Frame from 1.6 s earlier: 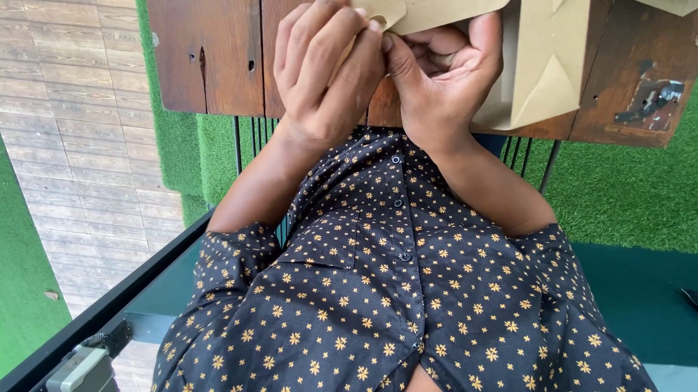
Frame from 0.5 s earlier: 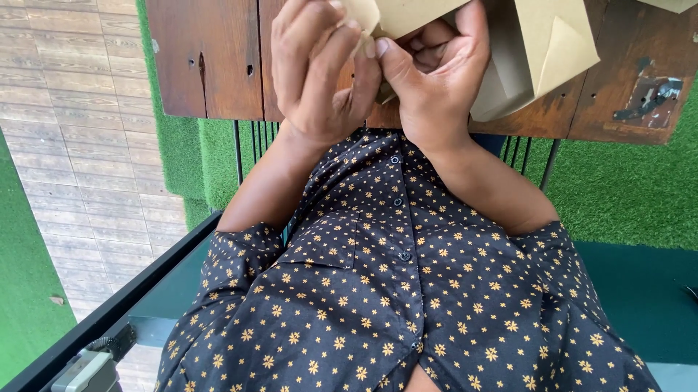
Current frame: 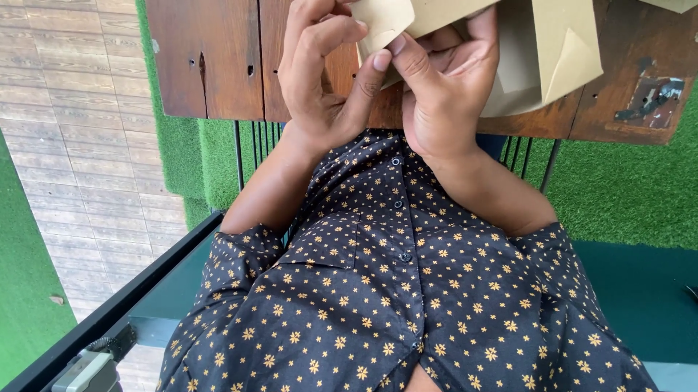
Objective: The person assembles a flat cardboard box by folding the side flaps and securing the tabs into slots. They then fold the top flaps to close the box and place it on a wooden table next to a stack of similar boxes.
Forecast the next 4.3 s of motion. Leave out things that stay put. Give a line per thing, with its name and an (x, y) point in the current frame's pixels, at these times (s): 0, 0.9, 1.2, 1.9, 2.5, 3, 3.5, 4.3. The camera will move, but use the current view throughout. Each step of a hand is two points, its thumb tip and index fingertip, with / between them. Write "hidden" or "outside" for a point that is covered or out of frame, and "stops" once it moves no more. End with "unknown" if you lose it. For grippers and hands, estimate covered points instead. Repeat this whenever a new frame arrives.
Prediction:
brown cardboard box: (496, 30) (486, 28) (486, 24) (481, 15) outside outside (374, 31) (369, 36)
left hand: (378, 52)/(359, 32) (381, 61)/(365, 23) (371, 62)/(367, 37) (366, 62)/(362, 19) (355, 59)/(370, 55) (370, 55)/(367, 39) (372, 53)/outside (340, 32)/(395, 28)
right hand: (396, 37)/outside (390, 49)/(394, 32) (391, 43)/(399, 26) (394, 40)/(401, 12) (418, 3)/(421, 8) (402, 31)/outside (387, 70)/outside (386, 50)/(402, 43)

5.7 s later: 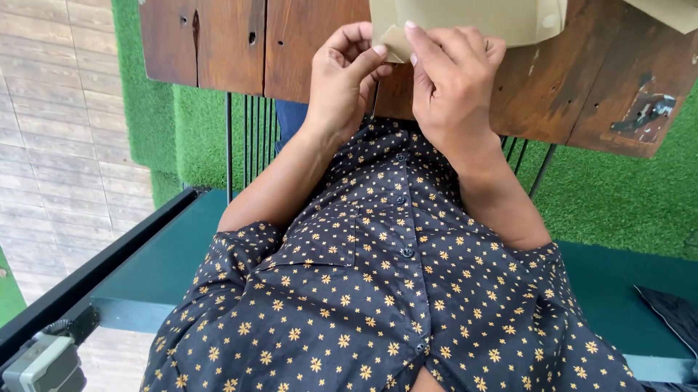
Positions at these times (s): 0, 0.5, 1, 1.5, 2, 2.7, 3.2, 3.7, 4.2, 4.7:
brown cardboard box: (469, 15) (475, 25) (477, 26) (475, 26) (473, 26) (480, 28) (479, 27) (473, 27) (483, 24) (483, 26)
left hand: (384, 48)/(376, 31) (388, 58)/(385, 61) (403, 47)/(396, 56) (401, 55)/(396, 53) (397, 50)/(391, 49) (397, 52)/(390, 50) (392, 43)/(394, 51) (384, 45)/(378, 56) (397, 36)/(392, 52) (396, 43)/(398, 32)
right hand: (418, 47)/(408, 29) (416, 55)/(424, 55) (419, 58)/(412, 49) (418, 54)/(409, 52) (416, 54)/(412, 47) (413, 51)/(407, 47) (412, 57)/(405, 50) (409, 61)/(402, 53) (406, 54)/(404, 48) (410, 55)/(403, 51)

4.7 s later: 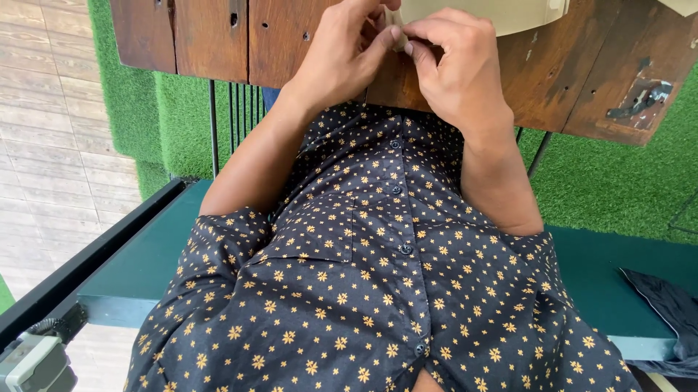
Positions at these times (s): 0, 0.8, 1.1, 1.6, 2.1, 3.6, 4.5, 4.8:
brown cardboard box: (484, 8) (478, 6) (477, 5) (476, 6) (481, 4) outside outside outside
left hand: (391, 25)/(394, 14) (382, 26)/(381, 32) (381, 26)/(384, 33) (383, 26)/(385, 35) (391, 21)/(394, 17) outside (395, 2)/outside (424, 24)/outside
right hand: (406, 39)/(399, 34) (402, 36)/(400, 29) (399, 37)/(398, 31) (401, 41)/(397, 25) (405, 37)/(398, 25) (453, 46)/(420, 30) outside (467, 2)/outside

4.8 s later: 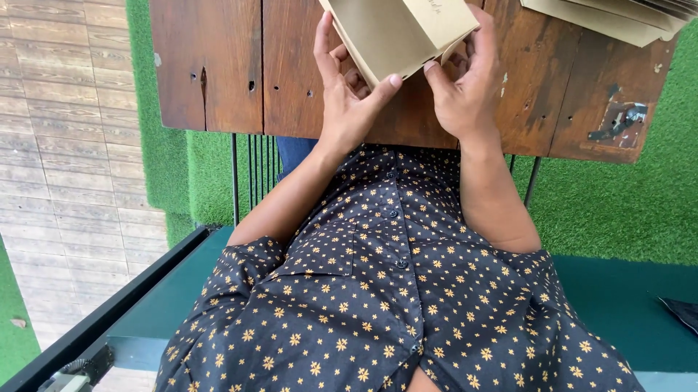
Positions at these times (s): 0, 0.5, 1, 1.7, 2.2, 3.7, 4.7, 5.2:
brown cardboard box: (398, 27) (388, 32) (392, 37) (411, 39) (415, 38) (418, 45) (435, 38) (422, 37)
left hand: (398, 79)/(325, 17) (406, 92)/(319, 18) (415, 100)/(335, 13) (410, 80)/(375, 21) (412, 71)/(400, 34) (409, 57)/(420, 35) (386, 64)/(392, 51) unknown
right hand: (431, 60)/(454, 14) (431, 76)/(436, 20) (426, 85)/(454, 1) (409, 88)/(448, 11) (418, 69)/(431, 24) (445, 58)/(444, 55) (414, 63)/(464, 14) (462, 74)/(485, 33)

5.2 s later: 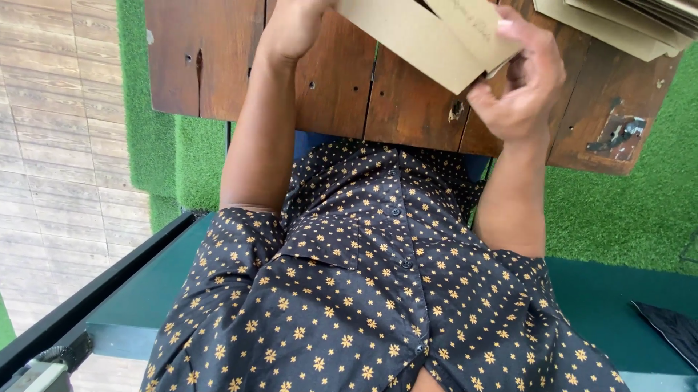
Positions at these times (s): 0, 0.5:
right hand: (478, 70)/(507, 28) (473, 67)/(509, 8)

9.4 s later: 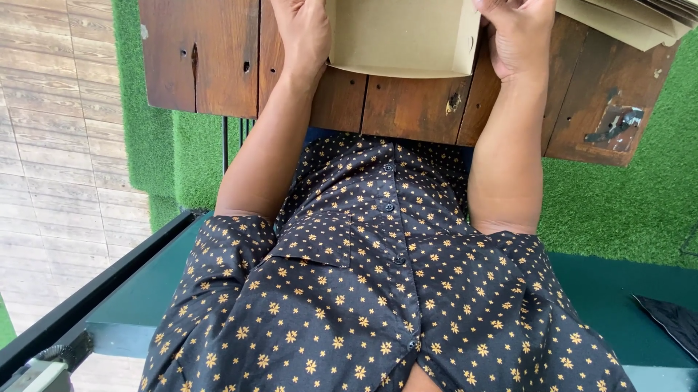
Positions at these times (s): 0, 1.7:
left hand: outside/(294, 9) outside

